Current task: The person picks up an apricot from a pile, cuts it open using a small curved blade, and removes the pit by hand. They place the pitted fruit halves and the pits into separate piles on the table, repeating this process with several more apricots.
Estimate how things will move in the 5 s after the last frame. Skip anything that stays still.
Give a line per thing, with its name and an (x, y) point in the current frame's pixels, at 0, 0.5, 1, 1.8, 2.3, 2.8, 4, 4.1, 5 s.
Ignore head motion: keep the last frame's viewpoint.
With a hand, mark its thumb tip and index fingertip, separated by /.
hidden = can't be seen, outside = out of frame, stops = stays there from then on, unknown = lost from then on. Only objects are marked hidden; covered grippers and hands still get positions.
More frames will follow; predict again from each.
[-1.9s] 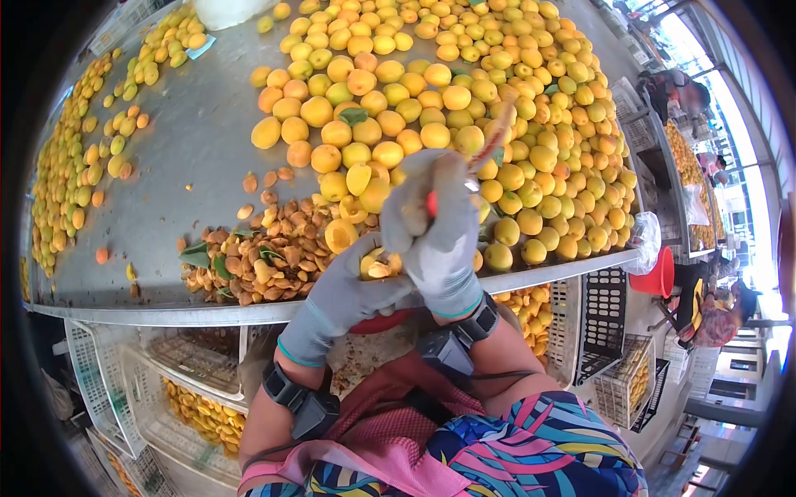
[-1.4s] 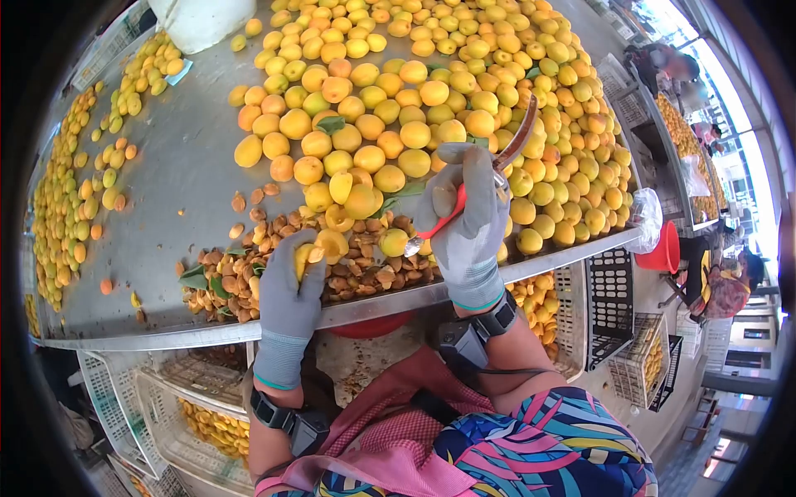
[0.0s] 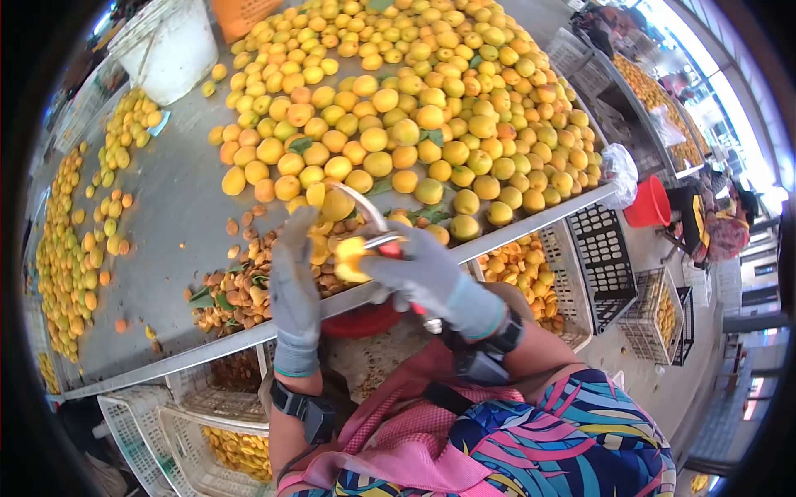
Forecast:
curved knife with red handle: (386, 239) (578, 249) (452, 184) (421, 195) (424, 196) (397, 193) (363, 179) (362, 179) (356, 173)
yellow apricot half: (317, 247) (316, 247) (321, 240) (321, 243) (302, 243) (301, 243) hidden hidden (311, 223)
left hand: (293, 244)/(304, 218) (323, 252)/(296, 224) (305, 239)/(304, 231) (331, 239)/(324, 217) (289, 218)/(306, 206) (299, 219)/(300, 195) (328, 224)/(320, 175) (330, 223)/(321, 173) (348, 216)/(326, 176)
right hand: (367, 265)/(364, 240) (565, 252)/(560, 243) (437, 180)/(418, 170) (406, 199)/(393, 191) (412, 198)/(399, 194) (383, 198)/(375, 201) (350, 178)/(347, 183) (349, 179)/(347, 183) (352, 163)/(340, 182)

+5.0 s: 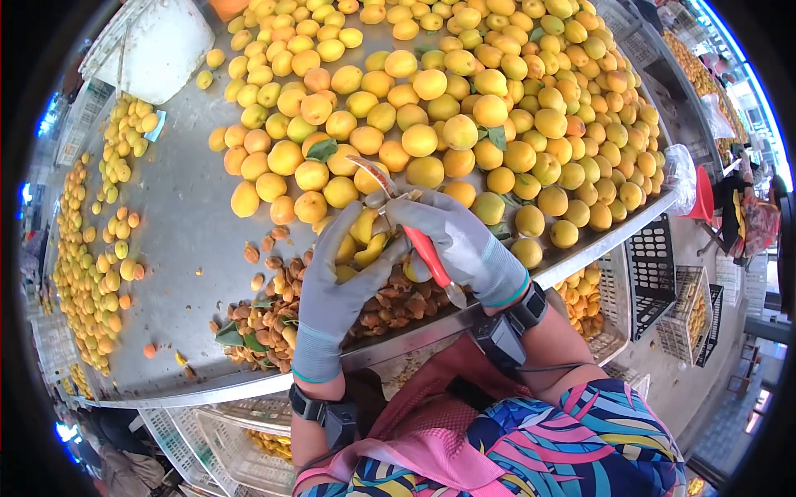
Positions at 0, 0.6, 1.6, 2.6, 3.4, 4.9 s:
curved knife with red handle: (402, 209) (390, 219) (442, 332) (550, 327) (497, 200) (564, 206)
yellow apricot half: (346, 273) (348, 300) (333, 356) hidden hidden hidden
bunch of yellow apricot halves: (362, 239) (346, 241) (326, 297) hidden hidden hidden
green leaf: hidden (367, 280) (417, 399) hidden hidden hidden
yellow apricot with dark spots: (414, 270) (414, 270) (414, 270) (414, 270) (414, 270) (387, 316)
yellow-green apricot: (451, 259) (451, 259) (451, 259) (451, 259) (451, 259) (544, 194)
left hand: (393, 263)/(360, 205) (346, 265)/(350, 212) (283, 323)/(306, 286) (273, 453)/(254, 451) (289, 242)/(305, 213) (409, 318)/(398, 294)
right hand: (396, 201)/(380, 215) (391, 206)/(357, 227) (446, 325)/(407, 357) (559, 313)/(519, 301) (483, 216)/(488, 217) (570, 182)/(534, 168)

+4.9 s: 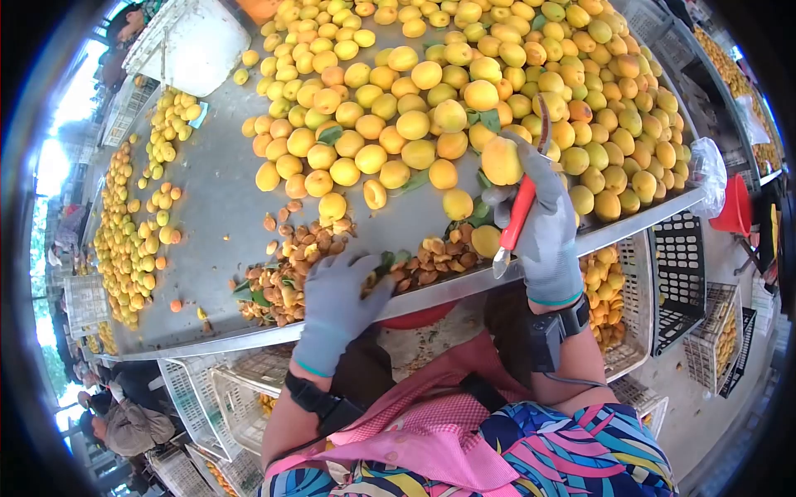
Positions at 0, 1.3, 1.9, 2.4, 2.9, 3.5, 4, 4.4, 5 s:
curved knife with red handle: (534, 176) (512, 176) (513, 179) (508, 175) (477, 196) (438, 214) (390, 232) (381, 236) (380, 223)
pile of brown apricot pits: (311, 263) (265, 266) stops
yellow apricot with dark spots: (369, 281) (273, 272) (254, 274) (370, 242) (300, 272) (347, 221) (341, 225) (345, 230) (346, 233)
yellow-green apricot: (501, 160) (480, 169) (481, 170) (477, 171) (443, 193) (424, 232) (430, 207) stops
left hand: (390, 286)/(382, 262) (332, 296)/(331, 291) (265, 275)/(246, 255) (375, 248)/(365, 221) (312, 271)/(293, 258) (313, 218)/(350, 199) (307, 221)/(355, 200) (321, 231)/(359, 213) (343, 246)/(361, 207)
right hand: (533, 149)/(504, 140) (509, 155)/(482, 151) (517, 150)/(485, 150) (502, 155)/(471, 156) (464, 176)/(445, 178) (417, 229)/(439, 226) (377, 244)/(382, 198) (366, 257)/(374, 203) (367, 238)/(370, 195)

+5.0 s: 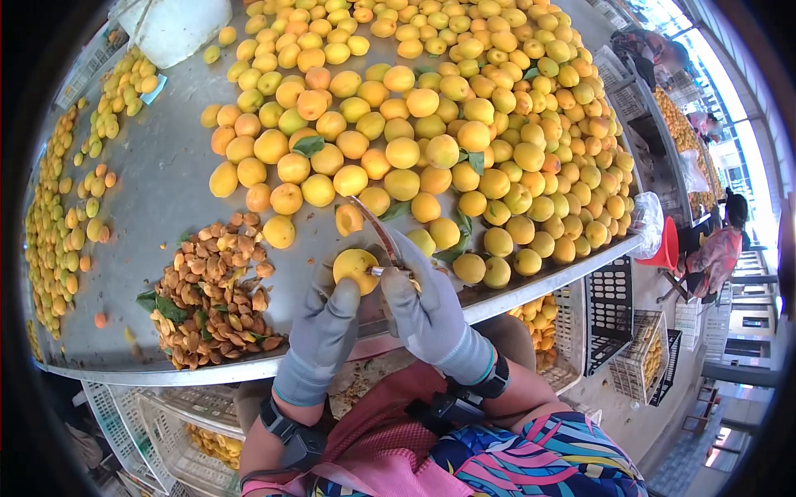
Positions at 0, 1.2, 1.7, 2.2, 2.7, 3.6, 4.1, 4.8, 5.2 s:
curved knife with red handle: (397, 263) (372, 254) (359, 271) (355, 279) (353, 285) (362, 283) (366, 284) (365, 279) (359, 283)
yellow apricot with dark spots: (356, 271) (319, 256) (322, 255) (320, 264) (308, 270) (317, 268) (325, 264) (329, 257) (321, 260)
left hand: (350, 286)/(356, 238) (304, 262)/(322, 225) (314, 267)/(318, 221) (335, 285)/(314, 230) (320, 291)/(318, 243) (323, 286)/(315, 242) (338, 287)/(326, 254) (333, 270)/(324, 239) (345, 278)/(326, 251)
right hand: (388, 281)/(380, 229) (380, 247)/(348, 225) (347, 285)/(358, 220) (347, 301)/(358, 222) (343, 308)/(339, 227) (349, 306)/(343, 227) (354, 304)/(351, 226) (351, 296)/(354, 220) (347, 302)/(348, 225)

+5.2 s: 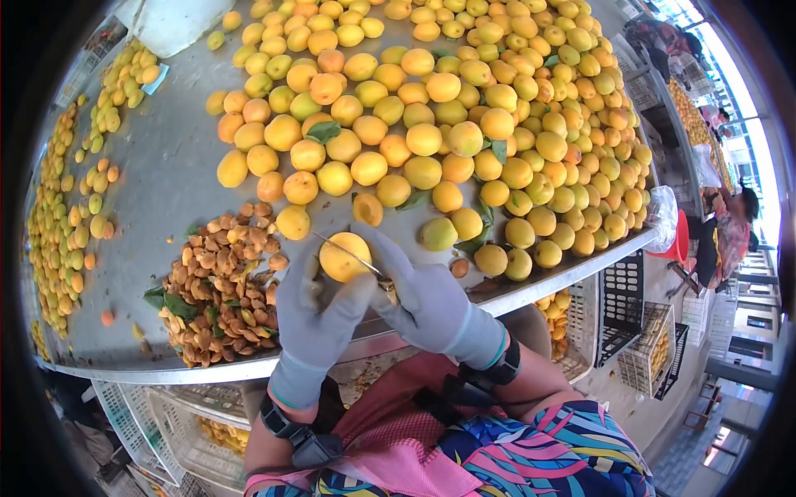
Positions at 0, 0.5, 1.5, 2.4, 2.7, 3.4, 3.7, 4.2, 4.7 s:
curved knife with red handle: (383, 280) (375, 292) (452, 199) (433, 259) (370, 246) (355, 260) (413, 194) (446, 192) (467, 184)
yellow apricot with dark spots: (345, 257) (336, 265) (336, 267) (359, 285) (363, 290) (375, 303) (381, 310) (346, 267) (323, 274)
brown apricot pit: hidden hidden (329, 271) hidden hidden hidden hidden hidden (346, 313)
left hand: (369, 276)/(347, 245) (359, 273)/(345, 251) (344, 278)/(343, 230) (398, 288)/(383, 260) (401, 295)/(396, 266) (415, 332)/(412, 279) (392, 318)/(409, 297) (341, 237)/(365, 254) (336, 271)/(331, 257)
right hand: (370, 299)/(372, 218) (366, 308)/(363, 235) (422, 208)/(430, 188) (372, 262)/(390, 212) (330, 284)/(316, 251) (319, 305)/(302, 270) (430, 171)/(379, 195) (441, 167)/(389, 181) (440, 197)/(447, 182)

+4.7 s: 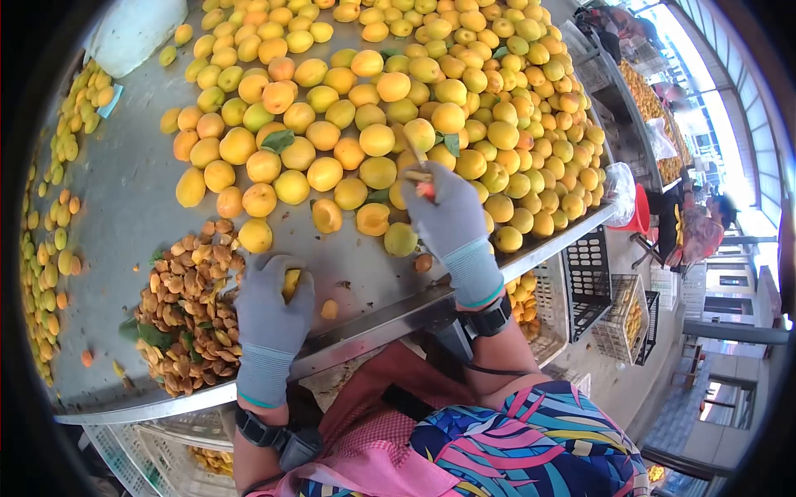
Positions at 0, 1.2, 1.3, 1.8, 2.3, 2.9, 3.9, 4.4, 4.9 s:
curved knife with red handle: (423, 180) (346, 205) (349, 201) (389, 188) (363, 221) (351, 261) (333, 256) (318, 258) (334, 261)
round yellow apricot: (351, 193) (338, 275) (337, 294) (345, 314) (295, 262) (300, 256) (298, 270) (288, 263) (285, 253)
orange pitted apricot half: (326, 215) (275, 238) (275, 237) (281, 236) (281, 236) (281, 236) (281, 236) hidden hidden
left hand: (303, 280)/(297, 266) (324, 261)/(314, 210) (327, 266)/(321, 218) (354, 327)/(354, 289) (259, 240)/(294, 223) (308, 277)/(292, 213) (301, 279)/(298, 239) (287, 267)/(292, 230) (259, 263)/(279, 225)
right hand: (398, 195)/(403, 180) (328, 225)/(334, 215) (334, 222)/(339, 214) (398, 170)/(365, 187) (371, 207)/(340, 222) (346, 275)/(323, 231) (318, 269)/(324, 210) (337, 234)/(298, 237) (333, 280)/(326, 215)

